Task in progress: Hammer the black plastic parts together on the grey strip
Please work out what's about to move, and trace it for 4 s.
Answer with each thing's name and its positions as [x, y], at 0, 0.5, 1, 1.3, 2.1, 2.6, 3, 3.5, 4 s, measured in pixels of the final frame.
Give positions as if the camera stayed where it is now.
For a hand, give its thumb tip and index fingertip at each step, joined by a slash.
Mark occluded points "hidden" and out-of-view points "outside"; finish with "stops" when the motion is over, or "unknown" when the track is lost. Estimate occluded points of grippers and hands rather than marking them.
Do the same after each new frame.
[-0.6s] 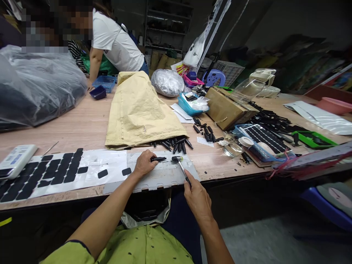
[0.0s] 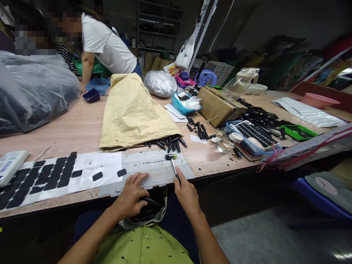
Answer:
small mallet with black grip: [174, 169] [174, 168] [174, 168] [174, 167] [176, 170] [163, 165] [157, 165] [171, 167] [171, 167]
black plastic part: hidden hidden hidden hidden [148, 157] [148, 156] [147, 156] [148, 157] [150, 166]
left hand: [145, 202]/[147, 198] [146, 160]/[148, 159] [142, 134]/[143, 135] [145, 140]/[143, 140] [150, 158]/[149, 155] [150, 158]/[150, 155] [149, 158]/[150, 156] [149, 158]/[150, 156] [152, 170]/[153, 168]
right hand: [176, 178]/[177, 168] [177, 178]/[177, 168] [177, 179]/[177, 168] [177, 179]/[177, 168] [174, 179]/[177, 169] [164, 175]/[163, 165] [160, 176]/[158, 165] [176, 178]/[174, 169] [176, 178]/[175, 169]

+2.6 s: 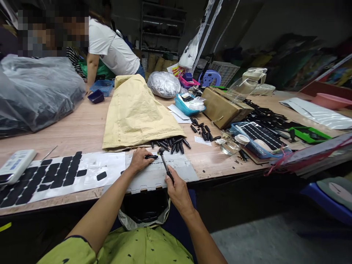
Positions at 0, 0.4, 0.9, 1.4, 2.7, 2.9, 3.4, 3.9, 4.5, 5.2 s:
small mallet with black grip: [166, 166] [160, 166] [174, 168] [174, 169] [174, 168] [174, 168] [164, 166] [159, 165] [176, 166] [175, 167]
black plastic part: [151, 157] [150, 157] [151, 158] [153, 167] hidden hidden hidden hidden hidden hidden
left hand: [153, 159]/[153, 156] [152, 159]/[153, 157] [152, 159]/[153, 157] [155, 171]/[156, 170] [150, 158]/[151, 156] [151, 159]/[151, 157] [151, 158]/[151, 156] [150, 158]/[151, 157] [150, 159]/[151, 157] [146, 204]/[151, 198]
right hand: [168, 176]/[166, 166] [163, 177]/[161, 167] [179, 180]/[178, 170] [179, 180]/[178, 171] [180, 180]/[178, 170] [180, 180]/[178, 170] [170, 176]/[166, 167] [165, 174]/[161, 166] [182, 177]/[180, 171] [181, 178]/[179, 170]

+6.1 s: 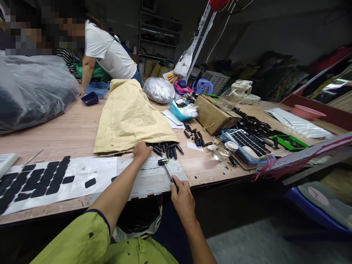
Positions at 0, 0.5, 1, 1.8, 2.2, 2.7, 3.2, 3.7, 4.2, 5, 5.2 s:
small mallet with black grip: [168, 173] [169, 172] [160, 173] [161, 171] [170, 172] [170, 173] [170, 172] [169, 172] [170, 172] [153, 172] [157, 172]
black plastic part: hidden [145, 162] [146, 162] [145, 163] [147, 164] [141, 204] hidden hidden hidden hidden hidden
black plastic part: hidden hidden hidden hidden hidden hidden hidden [157, 155] [149, 161] stops
left hand: [150, 148]/[146, 148] [147, 164]/[147, 162] [147, 164]/[147, 162] [146, 165]/[146, 162] [148, 165]/[147, 163] [140, 209]/[143, 203] [152, 161]/[156, 156] [154, 156]/[155, 154] [147, 164]/[147, 161] stops
right hand: [174, 184]/[172, 177] [174, 183]/[173, 176] [163, 183]/[162, 174] [167, 183]/[165, 175] [176, 185]/[174, 177] [175, 184]/[174, 176] [175, 184]/[174, 176] [175, 185]/[173, 176] [170, 183]/[171, 175] [158, 185]/[156, 175] [162, 183]/[160, 175]

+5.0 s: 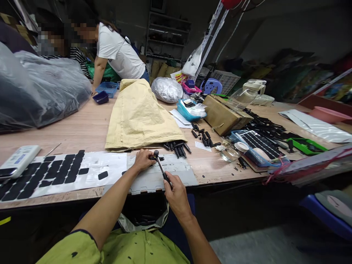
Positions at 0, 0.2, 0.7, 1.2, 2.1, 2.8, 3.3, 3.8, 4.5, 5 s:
small mallet with black grip: [162, 168] [166, 169] [177, 170] [177, 171] [176, 171] [177, 170] [165, 169] [170, 169] [176, 170] [176, 170]
black plastic part: hidden hidden hidden hidden hidden [154, 158] [154, 158] [154, 158] [156, 183] hidden
left hand: [155, 162]/[155, 159] [155, 162]/[155, 159] [156, 166]/[157, 163] [146, 206]/[150, 203] [164, 150]/[167, 152] [155, 159]/[156, 157] [155, 160]/[156, 157] [155, 160]/[155, 158] [156, 188]/[158, 183] [162, 183]/[164, 178]
right hand: [167, 180]/[164, 172] [170, 180]/[168, 172] [182, 184]/[180, 175] [182, 184]/[180, 175] [183, 184]/[180, 175] [179, 182]/[179, 174] [168, 179]/[166, 171] unknown

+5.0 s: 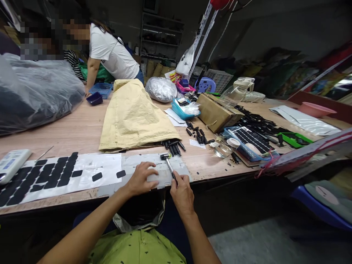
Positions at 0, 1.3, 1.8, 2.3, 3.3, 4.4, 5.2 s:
small mallet with black grip: [171, 168] [172, 168] [162, 169] [159, 170] [172, 168] [178, 170] hidden
black plastic part: hidden [152, 159] [150, 158] [150, 159] [153, 189] hidden hidden
left hand: [156, 182]/[158, 177] [151, 161]/[152, 159] [152, 160]/[152, 158] [150, 161]/[152, 158] [152, 190]/[153, 187] [175, 151]/[171, 151] [150, 161]/[150, 157]
right hand: [175, 180]/[173, 172] [174, 177]/[172, 171] [168, 179]/[165, 171] [164, 180]/[161, 172] [177, 179]/[175, 172] [179, 181]/[179, 174] unknown

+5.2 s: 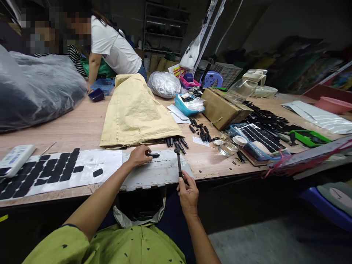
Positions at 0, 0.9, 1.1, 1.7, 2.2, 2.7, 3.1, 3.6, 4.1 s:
small mallet with black grip: hidden [162, 167] [159, 166] [172, 165] [171, 165] [171, 164] [171, 165] [171, 165] hidden
black plastic part: [153, 155] [151, 156] [150, 155] [151, 156] [148, 194] hidden hidden hidden hidden
black plastic part: hidden hidden hidden hidden hidden hidden hidden [158, 141] [153, 155]
left hand: [151, 158]/[151, 154] [152, 158]/[153, 156] [152, 158]/[152, 156] [152, 158]/[152, 157] [147, 198]/[150, 194] [154, 154]/[157, 154] [163, 136]/[161, 135] [156, 145]/[156, 144] [151, 157]/[151, 155]

